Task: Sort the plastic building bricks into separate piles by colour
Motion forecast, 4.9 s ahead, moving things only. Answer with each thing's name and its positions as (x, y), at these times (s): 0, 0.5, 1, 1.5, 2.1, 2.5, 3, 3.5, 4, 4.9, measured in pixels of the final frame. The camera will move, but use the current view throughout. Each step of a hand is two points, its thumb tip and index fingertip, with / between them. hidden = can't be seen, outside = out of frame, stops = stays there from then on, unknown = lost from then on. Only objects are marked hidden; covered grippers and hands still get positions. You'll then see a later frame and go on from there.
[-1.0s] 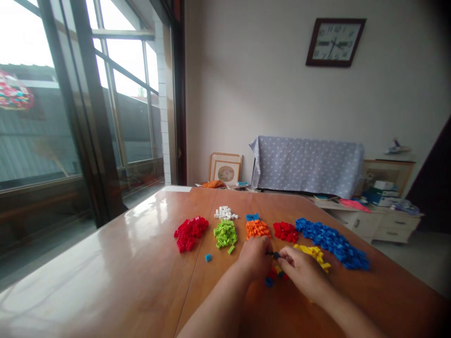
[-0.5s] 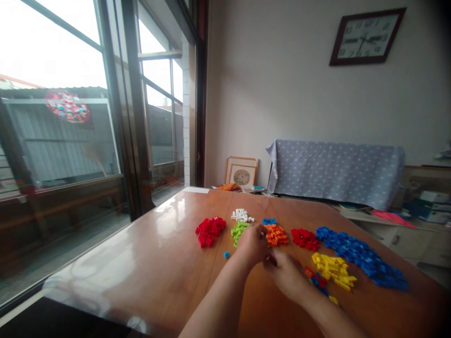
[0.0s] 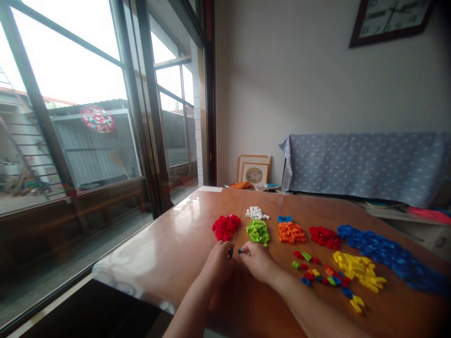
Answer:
long teal brick: (241, 252) (234, 257) (233, 257) stops
left hand: (230, 260)/(235, 251) (230, 263)/(233, 256) (227, 264)/(229, 253) (226, 264)/(230, 253) (225, 260)/(227, 249) (226, 256)/(227, 248) (227, 250)/(227, 245) (266, 254)/(268, 252) (294, 247)/(296, 245) (294, 243)/(296, 241)
right hand: (242, 255)/(241, 257) (236, 257)/(237, 258) (235, 262)/(234, 262) (234, 262)/(231, 261) (244, 251)/(244, 252) (239, 251)/(242, 251) (251, 253)/(250, 253) (321, 251)/(320, 259) (335, 240)/(333, 243) (322, 246)/(320, 245)

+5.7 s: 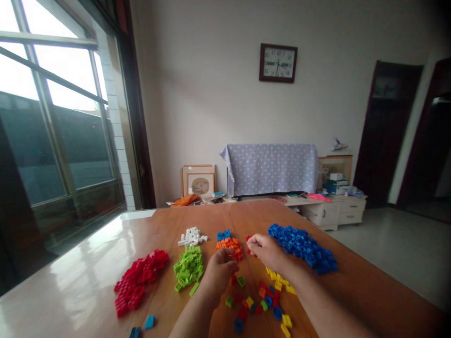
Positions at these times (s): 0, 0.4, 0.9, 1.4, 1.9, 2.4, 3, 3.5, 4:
red brick: (232, 255) (244, 246) (256, 238) hidden hidden hidden hidden hidden hidden
red brick: (233, 280) (233, 280) (233, 280) (234, 269) (233, 251) hidden hidden hidden hidden
left hand: (239, 265)/(236, 256) (239, 263)/(233, 247) (229, 282)/(232, 274) (231, 277)/(235, 274) (235, 258)/(234, 254) (226, 255)/(226, 254) (226, 277)/(231, 273) (234, 305)/(233, 303) (203, 271)/(206, 265)
right hand: (250, 244)/(249, 249) (247, 247)/(246, 248) (264, 239)/(260, 232) (247, 250)/(244, 250) (254, 242)/(254, 242) (268, 240)/(263, 235) (258, 255)/(254, 255) (243, 285)/(241, 283) (245, 281)/(242, 279)

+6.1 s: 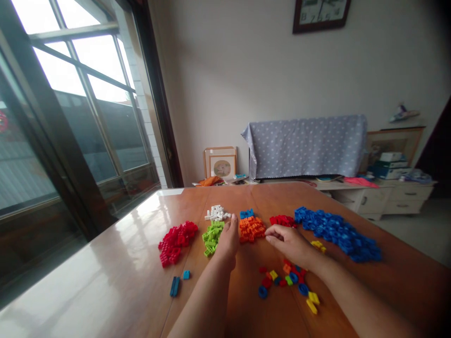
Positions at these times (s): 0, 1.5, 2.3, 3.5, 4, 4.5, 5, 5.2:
orange brick: (287, 269) hidden (243, 227) hidden hidden hidden hidden hidden
long teal brick: hidden hidden hidden hidden (294, 265) (287, 255) (281, 247) (278, 246)
right hand: (268, 238)/(266, 238) (274, 239)/(266, 231) (275, 242)/(267, 235) (300, 254)/(292, 251) (306, 268)/(296, 264) (294, 259)/(290, 254) (285, 251)/(283, 246) (283, 249)/(283, 245)

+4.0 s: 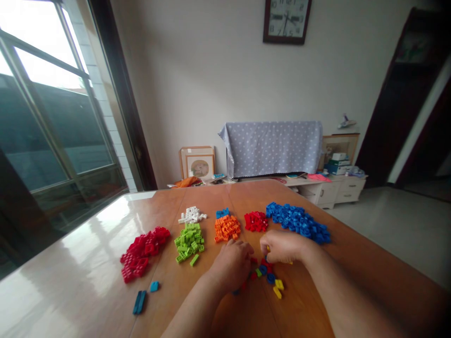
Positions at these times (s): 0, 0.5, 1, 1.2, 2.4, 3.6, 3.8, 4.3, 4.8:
long teal brick: (265, 258) (259, 250) (253, 244) (250, 242) hidden hidden (131, 305) stops
blue brick: (271, 279) (271, 279) (271, 279) (271, 279) (271, 279) (271, 279) (271, 279) (279, 241) (284, 212)
left hand: (248, 261)/(253, 259) (245, 259)/(254, 250) (255, 250)/(253, 251) (255, 250)/(252, 249) (154, 276)/(150, 282) (168, 279)/(168, 290) (196, 276)/(196, 285) (234, 260)/(237, 258) (231, 246)/(233, 252)
right hand: (274, 260)/(266, 257) (263, 253)/(260, 249) (254, 247)/(254, 242) (252, 245)/(253, 242) (242, 231)/(242, 235) (267, 260)/(269, 264) (274, 266)/(279, 271) (269, 285)/(276, 282) (282, 219)/(283, 217)

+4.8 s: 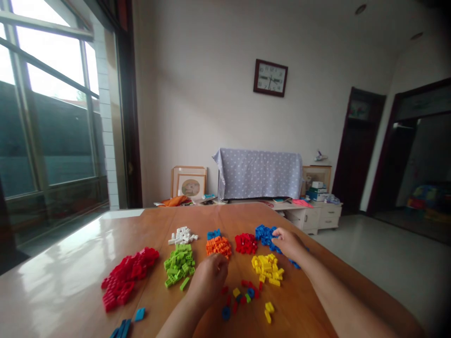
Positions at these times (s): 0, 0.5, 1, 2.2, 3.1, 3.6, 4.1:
long teal brick: hidden hidden hidden hidden hidden (223, 264) (180, 300)
left hand: (224, 266)/(226, 273) (226, 274)/(232, 274) (234, 293)/(240, 293) (233, 300)/(237, 302) (240, 301)/(238, 297) (222, 269)/(223, 269) (178, 252)/(178, 250)
right hand: (271, 240)/(271, 238) (265, 238)/(267, 241) (259, 297)/(251, 295) (266, 236)/(263, 237) (257, 245)/(255, 245) (224, 262)/(226, 268) (182, 303)/(182, 298)

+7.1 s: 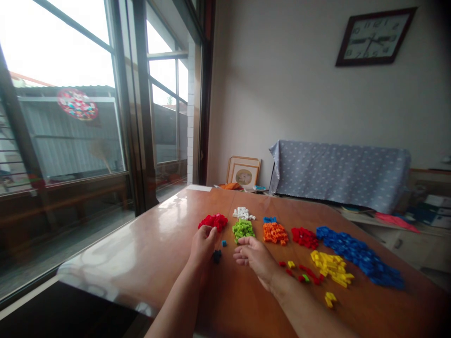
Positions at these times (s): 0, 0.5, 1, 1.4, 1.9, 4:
left hand: (217, 227)/(217, 232) (253, 226)/(250, 231) (288, 241)/(288, 246) (279, 249)/(284, 249) (278, 251)/(283, 252) (282, 254)/(282, 255)
right hand: (241, 248)/(240, 242) (326, 244)/(326, 240) (332, 231)/(329, 230) (311, 225)/(307, 228) (292, 261)/(294, 260) (315, 235)/(313, 238)

